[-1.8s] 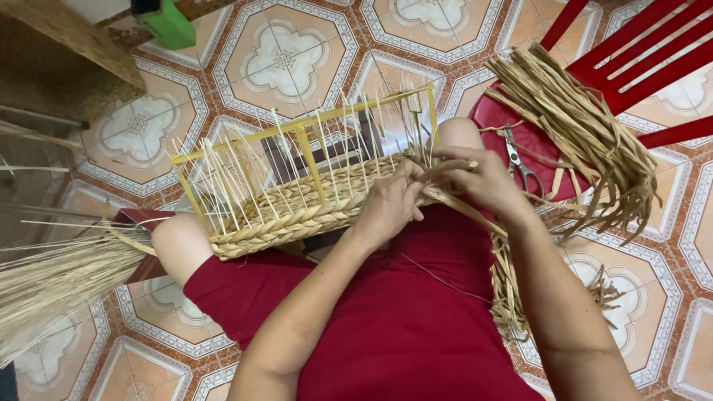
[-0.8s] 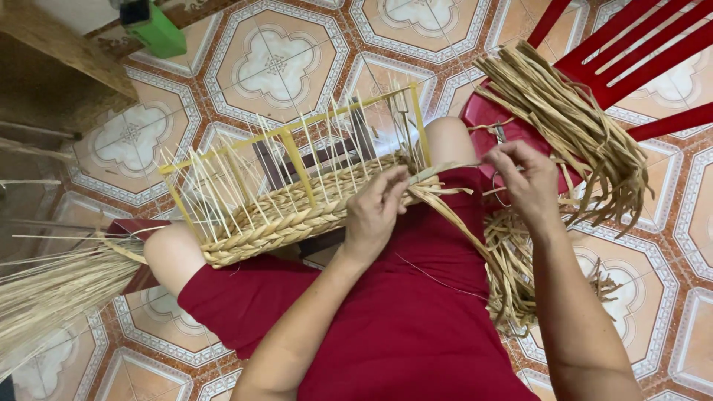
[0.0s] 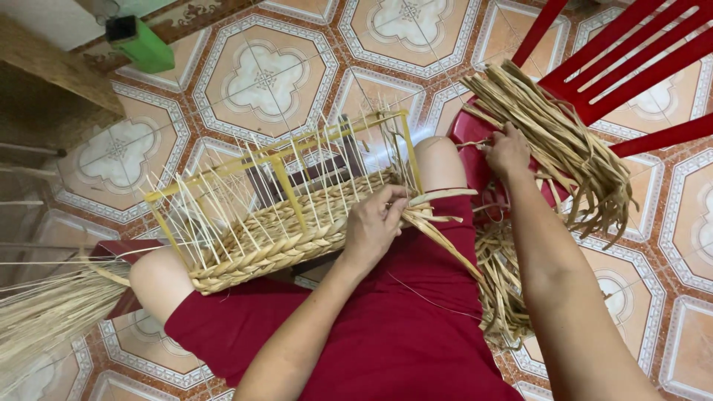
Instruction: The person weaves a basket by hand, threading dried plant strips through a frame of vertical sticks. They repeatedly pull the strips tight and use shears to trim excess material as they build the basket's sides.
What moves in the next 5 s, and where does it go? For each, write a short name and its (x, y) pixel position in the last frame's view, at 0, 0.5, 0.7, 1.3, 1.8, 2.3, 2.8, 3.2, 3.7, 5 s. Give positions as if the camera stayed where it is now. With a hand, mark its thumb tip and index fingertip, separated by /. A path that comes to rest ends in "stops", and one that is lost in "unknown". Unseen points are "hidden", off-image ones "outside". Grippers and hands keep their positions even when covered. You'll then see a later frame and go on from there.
woven basket with yellow frame: (290, 208) (288, 206) (286, 206) (293, 202) (291, 202) (292, 201) (292, 198) (296, 198) (295, 203) (302, 199)
long dried plant strip: hidden (583, 113) (587, 133) (610, 244) (556, 234) (549, 233) (425, 204) (566, 192) (456, 101) (316, 108)
left hand: (406, 199)/(407, 193) (406, 197)/(407, 182) (401, 198)/(404, 181) (421, 223)/(421, 202) (410, 200)/(406, 186) (406, 213)/(406, 206) (409, 187)/(401, 184) (432, 206)/(426, 200) (429, 202)/(418, 193) (370, 229)/(376, 219)
right hand: (483, 148)/(494, 137) (617, 58)/(624, 45) unknown

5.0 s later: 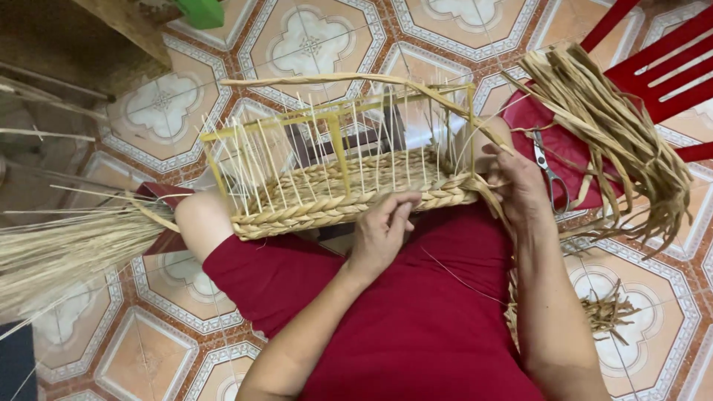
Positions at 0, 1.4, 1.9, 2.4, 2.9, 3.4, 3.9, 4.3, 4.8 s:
woven basket with yellow frame: (343, 167) (333, 167) (335, 169) (324, 161) (420, 84) (366, 203) (355, 213) (361, 206) (348, 214)
long dried plant strip: (368, 78) (552, 170) (483, 164) (489, 139) (498, 160) (455, 295) (419, 337) (418, 344) (440, 304)
left hand: (409, 204)/(416, 195) (455, 161)/(456, 160) (458, 159)/(460, 160) (464, 129)/(456, 117) (318, 151)/(289, 121) (277, 276)/(272, 246) (280, 273)/(274, 259) (266, 265)/(271, 253) (290, 254)/(280, 245)
right hand: (502, 154)/(492, 154) (531, 181)/(506, 185) (488, 164)/(481, 150) (498, 153)/(494, 143) (595, 129)/(564, 91) (456, 191)/(444, 172) (390, 258)/(375, 251) (294, 251)/(285, 231) (314, 315)/(296, 300)

